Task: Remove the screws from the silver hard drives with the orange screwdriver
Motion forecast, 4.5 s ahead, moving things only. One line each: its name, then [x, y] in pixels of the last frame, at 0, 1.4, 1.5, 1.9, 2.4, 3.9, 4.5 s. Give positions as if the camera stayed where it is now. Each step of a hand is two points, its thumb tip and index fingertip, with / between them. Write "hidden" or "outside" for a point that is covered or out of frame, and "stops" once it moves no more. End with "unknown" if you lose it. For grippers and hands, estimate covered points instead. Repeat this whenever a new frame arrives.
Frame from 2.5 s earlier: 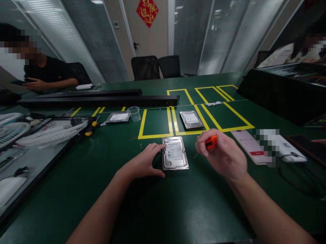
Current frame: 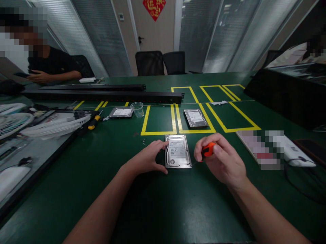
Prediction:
right hand: [213, 147]/[206, 146] [217, 151]/[206, 148] [219, 145]/[202, 149] [213, 154]/[202, 150] [215, 151]/[207, 151] [213, 156]/[207, 150] [218, 148]/[204, 150]

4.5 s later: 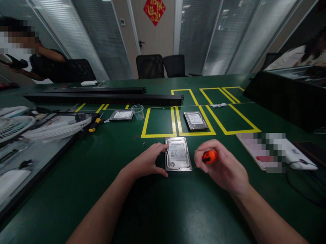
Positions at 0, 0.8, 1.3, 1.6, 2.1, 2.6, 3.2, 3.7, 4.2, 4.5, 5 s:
right hand: [218, 151]/[204, 153] [211, 157]/[207, 156] [212, 156]/[208, 154] [217, 149]/[202, 155] [217, 150]/[202, 156] [218, 148]/[200, 152] [216, 150]/[203, 156] [216, 152]/[203, 159] [218, 151]/[204, 161] [215, 158]/[205, 156] [215, 156]/[205, 155]

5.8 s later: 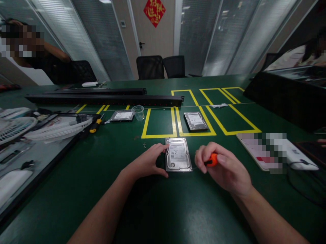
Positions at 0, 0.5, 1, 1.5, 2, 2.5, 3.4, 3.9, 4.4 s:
orange screwdriver: [210, 161] [210, 160] [209, 161] [212, 159] [225, 151] [229, 152] [205, 144] [202, 147] [200, 150]
silver hard drive: [178, 155] [178, 155] [178, 155] [178, 155] [178, 155] [177, 153] [170, 122] stops
silver hard drive: [195, 121] [195, 121] [195, 121] [195, 121] [195, 121] [195, 121] [195, 121] [194, 122] [197, 138]
left hand: [167, 178]/[171, 145] [167, 178]/[171, 146] [167, 178]/[171, 146] [167, 178]/[171, 146] [175, 174]/[177, 150] [178, 170]/[183, 162] [173, 132]/[173, 129] [137, 137]/[137, 135] [143, 145]/[143, 144]
right hand: [218, 157]/[209, 162] [217, 158]/[209, 162] [215, 157]/[208, 160] [218, 156]/[208, 165] [237, 144]/[225, 154] [221, 150]/[215, 154] [198, 142]/[201, 143] [189, 128]/[201, 121] [190, 146]/[202, 140]

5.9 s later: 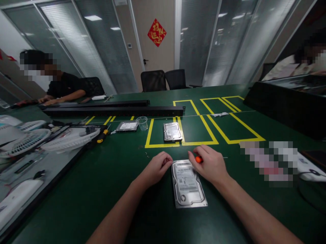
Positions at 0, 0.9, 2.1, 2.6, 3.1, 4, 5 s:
orange screwdriver: [199, 159] [200, 160] [201, 161] [205, 141] [180, 142] [174, 141] [170, 144]
left hand: [171, 161]/[172, 164] [171, 162]/[171, 164] [172, 162]/[171, 164] [169, 163]/[171, 162] [169, 166]/[172, 162] [170, 167]/[172, 163] [174, 172]/[172, 164]
right hand: [190, 153]/[194, 156] [190, 155]/[195, 159] [190, 156]/[195, 159] [206, 131]/[203, 141] [180, 132]/[179, 141] [176, 132]/[172, 140] [169, 133]/[163, 139]

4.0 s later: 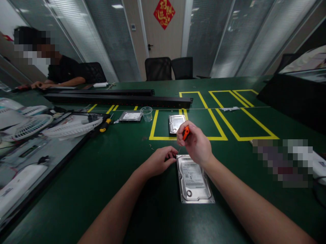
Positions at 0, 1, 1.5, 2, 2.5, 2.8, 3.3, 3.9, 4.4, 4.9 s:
orange screwdriver: [185, 135] [180, 137] [180, 138] [181, 140] [180, 136] [181, 140] stops
left hand: [176, 161]/[178, 156] [180, 166]/[178, 157] stops
right hand: [187, 124]/[182, 133] [181, 125]/[173, 131] [179, 125]/[173, 132] [178, 128]/[181, 131] [181, 125]/[175, 130] [178, 127]/[183, 129] [179, 127]/[174, 133] [180, 127]/[174, 134] [174, 132]/[178, 133] [176, 132]/[175, 135]

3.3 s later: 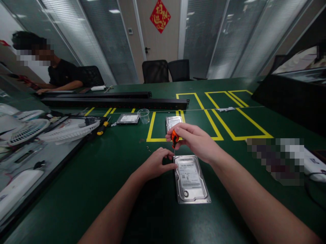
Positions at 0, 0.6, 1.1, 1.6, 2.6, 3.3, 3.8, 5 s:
right hand: [173, 129]/[169, 135] [175, 128]/[169, 135] [168, 134]/[173, 134] [171, 133]/[171, 136] [168, 136]/[175, 133] [168, 134]/[177, 132] [172, 131]/[167, 137] [172, 130]/[170, 136]

